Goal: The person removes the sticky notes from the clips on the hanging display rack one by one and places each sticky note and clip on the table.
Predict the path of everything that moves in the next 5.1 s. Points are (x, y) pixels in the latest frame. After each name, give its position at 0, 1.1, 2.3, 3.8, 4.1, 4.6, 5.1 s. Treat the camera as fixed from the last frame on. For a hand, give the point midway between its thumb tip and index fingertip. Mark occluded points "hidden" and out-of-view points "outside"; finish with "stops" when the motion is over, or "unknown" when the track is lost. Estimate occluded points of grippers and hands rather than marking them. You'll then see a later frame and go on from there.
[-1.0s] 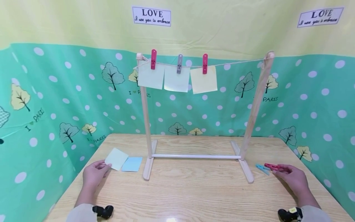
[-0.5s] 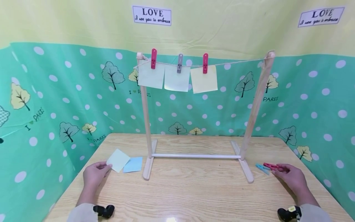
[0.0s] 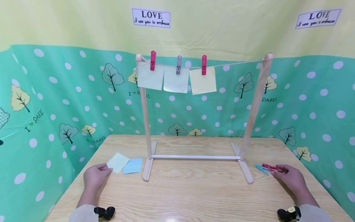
left hand: (104, 169) (120, 154) (163, 137) (195, 107) (197, 100) (199, 93) (196, 92)
right hand: (274, 169) (267, 154) (244, 129) (226, 84) (224, 77) (218, 70) (212, 63)

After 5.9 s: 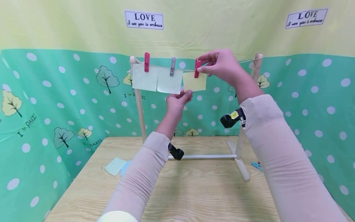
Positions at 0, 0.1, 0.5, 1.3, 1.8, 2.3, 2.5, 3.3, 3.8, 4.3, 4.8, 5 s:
yellow sticky note: (195, 81) (194, 82) (194, 83) (193, 87) (192, 89) (190, 93) (188, 95) (184, 105) (175, 112) (159, 117) (137, 127) (129, 131)
red clothespin: (197, 68) (197, 68) (197, 69) (199, 67) (205, 64) (211, 61) (212, 64) (220, 89) (228, 102) (241, 115) (250, 124) (254, 127)
left hand: (189, 91) (189, 91) (189, 93) (187, 96) (186, 98) (184, 101) (183, 104) (176, 114) (167, 120) (151, 127) (129, 136) (121, 140)
right hand: (197, 63) (196, 63) (196, 64) (201, 61) (209, 57) (216, 54) (216, 59) (222, 86) (231, 100) (244, 114) (256, 124) (259, 128)

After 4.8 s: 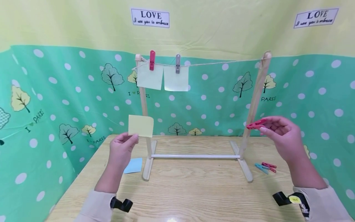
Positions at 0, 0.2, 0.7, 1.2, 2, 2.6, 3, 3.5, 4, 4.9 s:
yellow sticky note: (141, 126) (133, 129) (118, 140) (108, 150) (99, 160) (97, 164) (99, 164) (103, 168) (104, 169) (97, 165)
red clothespin: (256, 125) (259, 128) (267, 138) (274, 147) (284, 160) (284, 167) (286, 167) (286, 168) (285, 170) (284, 171)
left hand: (133, 135) (125, 138) (112, 150) (101, 160) (88, 169) (85, 172) (87, 173) (89, 176) (89, 176) (84, 173)
right hand: (262, 125) (265, 129) (271, 139) (279, 148) (287, 162) (285, 171) (288, 170) (289, 170) (289, 173) (291, 176)

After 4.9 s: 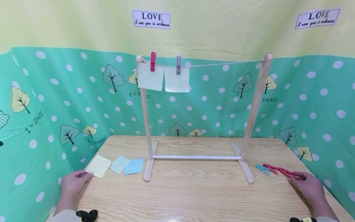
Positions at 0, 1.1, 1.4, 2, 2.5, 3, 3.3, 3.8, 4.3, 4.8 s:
left hand: (85, 174) (85, 170) (94, 163) (120, 152) (138, 141) (156, 131) (163, 124) (169, 113) (175, 103) (177, 99)
right hand: (292, 177) (294, 170) (287, 165) (268, 155) (255, 143) (242, 129) (236, 121) (227, 111) (219, 97) (205, 81)

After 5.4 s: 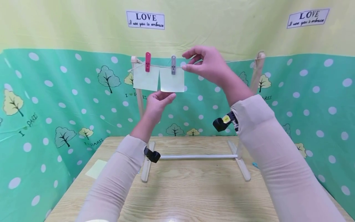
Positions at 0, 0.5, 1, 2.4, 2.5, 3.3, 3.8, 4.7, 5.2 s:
pale green sticky note: (172, 80) (172, 79) (171, 81) (170, 82) (170, 82) (171, 86) (171, 89) (169, 99) (160, 102)
gray clothespin: (174, 65) (174, 65) (174, 67) (172, 69) (172, 68) (179, 62) (181, 66) (201, 94) (217, 103)
left hand: (173, 92) (170, 88) (168, 88) (168, 89) (168, 90) (169, 93) (168, 96) (165, 106) (157, 110)
right hand: (181, 60) (179, 60) (174, 64) (170, 66) (171, 65) (179, 58) (182, 61) (202, 92) (219, 102)

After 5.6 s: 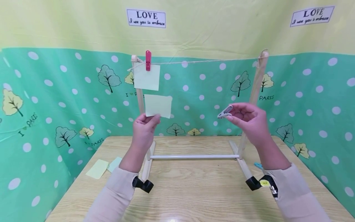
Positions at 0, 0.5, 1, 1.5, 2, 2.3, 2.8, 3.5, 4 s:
pale green sticky note: (158, 106) (152, 112) (151, 117) (145, 123) (139, 133) (136, 135) (126, 140) (111, 149) (106, 156)
gray clothespin: (225, 112) (232, 121) (240, 127) (248, 135) (259, 141) (261, 146) (268, 151) (271, 160) (270, 166)
left hand: (155, 114) (149, 120) (147, 125) (141, 132) (135, 141) (131, 144) (122, 150) (105, 160) (98, 166)
right hand: (228, 112) (235, 121) (244, 128) (252, 136) (261, 142) (264, 146) (271, 151) (274, 162) (272, 169)

